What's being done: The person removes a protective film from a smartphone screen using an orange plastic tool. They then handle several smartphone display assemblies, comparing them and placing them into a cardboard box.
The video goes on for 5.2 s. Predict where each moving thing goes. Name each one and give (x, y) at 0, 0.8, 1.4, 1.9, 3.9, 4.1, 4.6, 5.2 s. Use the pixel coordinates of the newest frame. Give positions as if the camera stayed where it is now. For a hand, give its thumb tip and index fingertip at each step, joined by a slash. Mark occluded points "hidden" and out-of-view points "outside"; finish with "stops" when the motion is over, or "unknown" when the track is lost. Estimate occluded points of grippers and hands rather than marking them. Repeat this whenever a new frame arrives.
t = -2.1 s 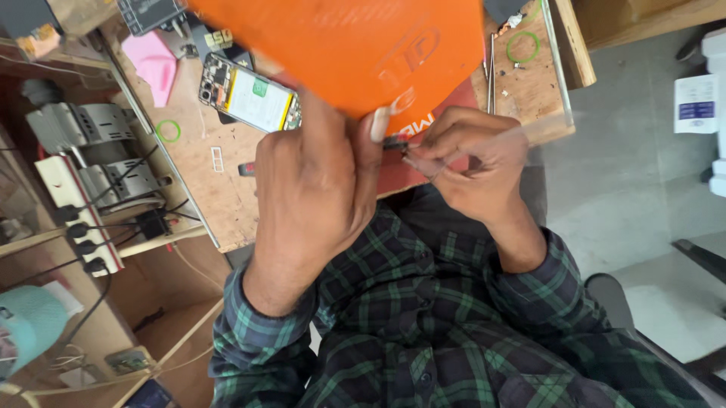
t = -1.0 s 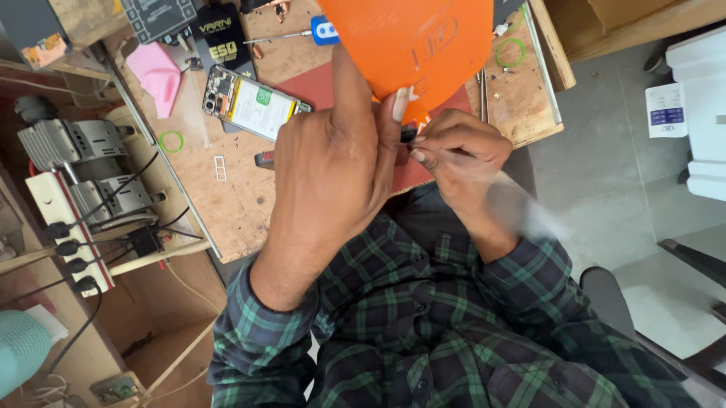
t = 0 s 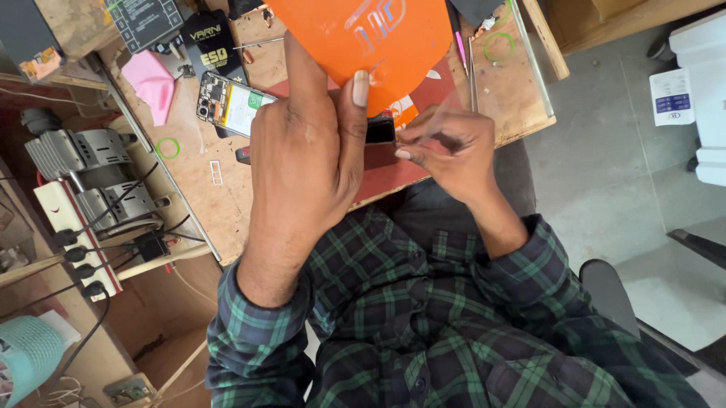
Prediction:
orange plastic sheet: (369, 40) (344, 5) outside (181, 91) (241, 163) stops
black tablet: (378, 130) (392, 131) (311, 164) (374, 100) (354, 127) (367, 123) (421, 108) (392, 116)
clear plastic film: (437, 130) (509, 221) (447, 136) hidden hidden hidden (524, 94) (509, 163)
left hand: (361, 80)/(319, 14) (378, 98)/(355, 63) (333, 113)/(293, 78) (200, 186)/(181, 157) (427, 137)/(419, 94) (424, 179)/(432, 146) (400, 170)/(406, 108) (392, 154)/(395, 118)
right hand: (397, 148)/(407, 138) (419, 136)/(425, 124) (414, 140)/(421, 135) (425, 110)/(446, 107) (426, 101)/(432, 93) (464, 103)/(471, 95) (436, 108)/(447, 94) (424, 105)/(432, 94)

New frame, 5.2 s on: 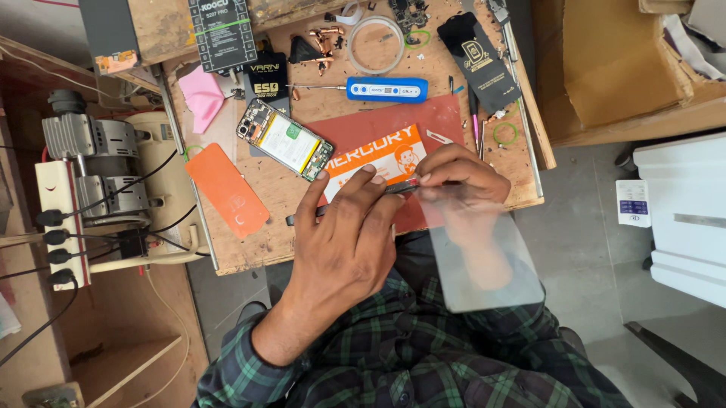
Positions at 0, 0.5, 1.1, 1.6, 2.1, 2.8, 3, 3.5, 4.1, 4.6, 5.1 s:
black tablet: (391, 190) (388, 196) (400, 204) (345, 203) (366, 191) (333, 217) (336, 217) (340, 215) (336, 218) (347, 211) (346, 211)
clear plastic film: (479, 249) (449, 251) (461, 261) (395, 229) (393, 205) (312, 204) (309, 222) (285, 238) (303, 241) (324, 223) (300, 264)
left hand: (385, 221)/(396, 195) (373, 221)/(380, 203) (370, 233)/(381, 216) (283, 200)/(300, 183) (323, 189)/(345, 186) (284, 195)/(353, 181) (293, 201)/(358, 184) (304, 185)/(361, 177) (321, 197)/(362, 178) (327, 198)/(318, 177) (321, 175)/(369, 179)
right hand: (418, 186)/(426, 180) (418, 192)/(426, 184) (413, 206)/(430, 192) (397, 205)/(391, 185) (413, 195)/(407, 178) (346, 215)/(329, 203) (349, 219)/(336, 207) (334, 217)/(309, 205) (330, 208)/(319, 203) (350, 212)/(334, 206) (325, 216)/(316, 210)

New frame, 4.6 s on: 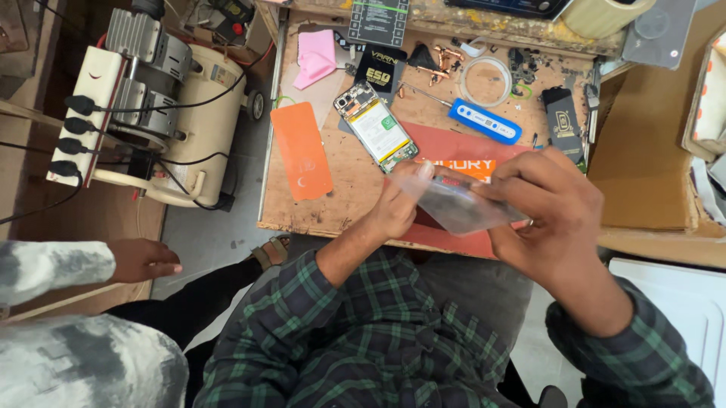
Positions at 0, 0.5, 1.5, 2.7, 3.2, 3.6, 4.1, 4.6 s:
black tablet: (465, 202) (451, 202) (467, 207) (452, 200) (457, 200) (460, 194) (434, 191) (463, 197)
clear plastic film: (456, 202) (421, 230) (475, 212) (453, 210) (432, 190) (473, 214) (462, 233) (402, 228)
left hand: (427, 186)/(439, 164) (425, 164)/(456, 186) (430, 172)/(461, 186) (427, 179)/(443, 171) (424, 170)/(445, 178) (419, 172)/(442, 183) (399, 171)/(420, 178) (419, 191)/(435, 178)
right hand: (483, 201)/(483, 189) (458, 197)/(466, 187) (488, 201)/(497, 193) (462, 188)/(471, 179) (468, 190)/(459, 173) (488, 201)/(502, 194) (484, 200)/(483, 182) (519, 212)/(558, 166)

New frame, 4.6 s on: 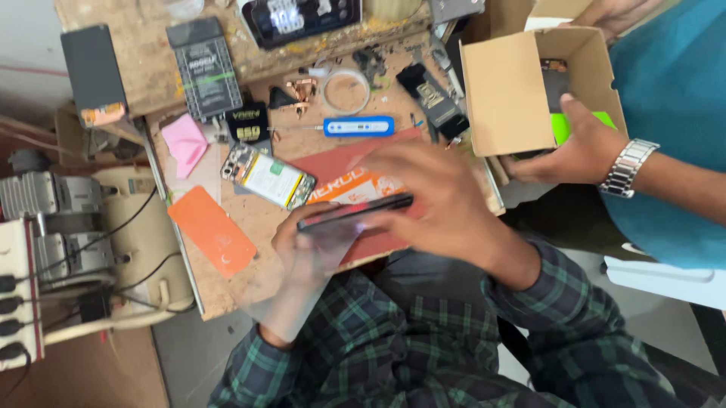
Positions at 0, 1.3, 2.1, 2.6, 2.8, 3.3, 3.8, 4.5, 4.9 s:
black tablet: (354, 215) (213, 256) (232, 238) stops
clear plastic film: (301, 278) (125, 194) (140, 193) (148, 192) stops
grey display panel with wide orange flex: hidden hidden hidden hidden hidden hidden hidden (506, 128) (465, 154)
dark display panel with orange connector: hidden hidden (482, 136) (482, 136) (505, 119) (507, 123) (500, 124) (560, 111) (476, 122)
left hand: (300, 237)/(325, 210) (192, 263)/(164, 245) (211, 242)/(188, 235) (431, 228)/(455, 185) (435, 220)/(471, 180) (428, 212)/(472, 177) (429, 214)/(469, 175) (438, 209)/(459, 182) (421, 181)/(445, 204)
right hand: (375, 220)/(378, 168) (292, 251)/(275, 200) (498, 169)/(504, 160) (469, 171)/(493, 162) (471, 171)/(490, 160) (461, 179)/(494, 143) (466, 180)/(490, 149) (536, 154)/(538, 146) (530, 181)/(524, 166)

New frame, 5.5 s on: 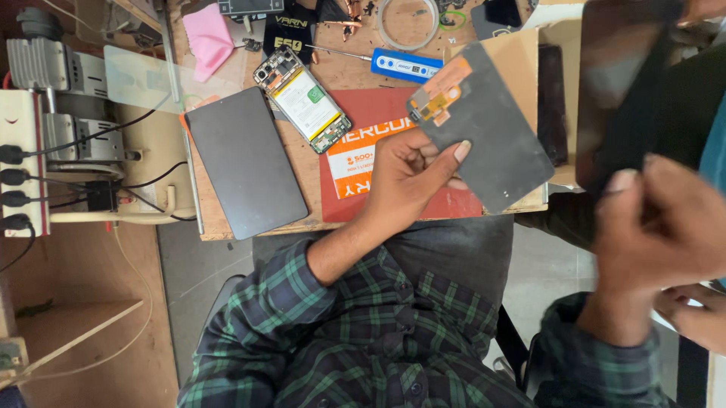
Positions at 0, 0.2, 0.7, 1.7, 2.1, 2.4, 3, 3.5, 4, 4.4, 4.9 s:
grey display panel with wide orange flex: (484, 128) (444, 113) hidden hidden hidden hidden hidden hidden hidden hidden hidden
dark display panel with orange connector: (624, 96) (499, 127) (451, 128) (493, 179) (447, 160) (393, 164) (387, 182) (369, 175) hidden hidden hidden
display panel with white label: (552, 102) (552, 102) (552, 102) (552, 102) (552, 102) (536, 93) (542, 99) (547, 119) (374, 175) (363, 180) (367, 180)
left hand: (462, 152)/(459, 157) (456, 154)/(459, 140) (433, 160)/(439, 132) (353, 145)/(453, 171) (406, 159)/(454, 168) (361, 156)/(415, 151) (361, 173)/(411, 161) (349, 176)/(399, 158) (327, 172)/(398, 157) (326, 165)/(405, 153) (332, 166)/(408, 155)
right hand: (616, 186)/(637, 168) (525, 197)/(529, 182) (449, 198)/(462, 180) (526, 208)/(508, 173) (595, 111)/(599, 87) (529, 122)/(553, 98) (551, 128)/(558, 78) (566, 185)/(587, 147) (407, 208)/(404, 176) (435, 190)/(442, 171) (587, 137)/(601, 121)

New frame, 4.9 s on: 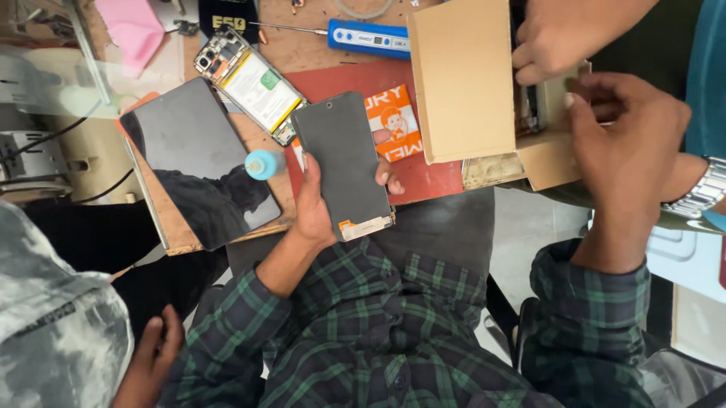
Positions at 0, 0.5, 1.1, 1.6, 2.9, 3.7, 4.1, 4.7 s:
display panel with black and orange circuit: hidden (566, 56) (509, 80) (346, 161) (327, 162) (312, 232) (312, 234) (316, 222)
display panel with pink connector: hidden hidden hidden hidden (550, 97) (366, 124) (356, 117) (358, 114)
left hand: (304, 154)/(385, 133) (298, 156)/(379, 135) (299, 156)/(375, 131) (293, 165)/(368, 126) (280, 153)/(362, 132) (268, 222)/(359, 205) (268, 228)/(355, 212) (274, 222)/(353, 198)
right hand: (571, 96)/(585, 78) (583, 91)/(598, 88) (517, 163)/(524, 108) (382, 211)/(394, 157) (609, 183)/(657, 185) (409, 172)/(428, 128) (390, 160)/(408, 122) (559, 164)/(568, 145)

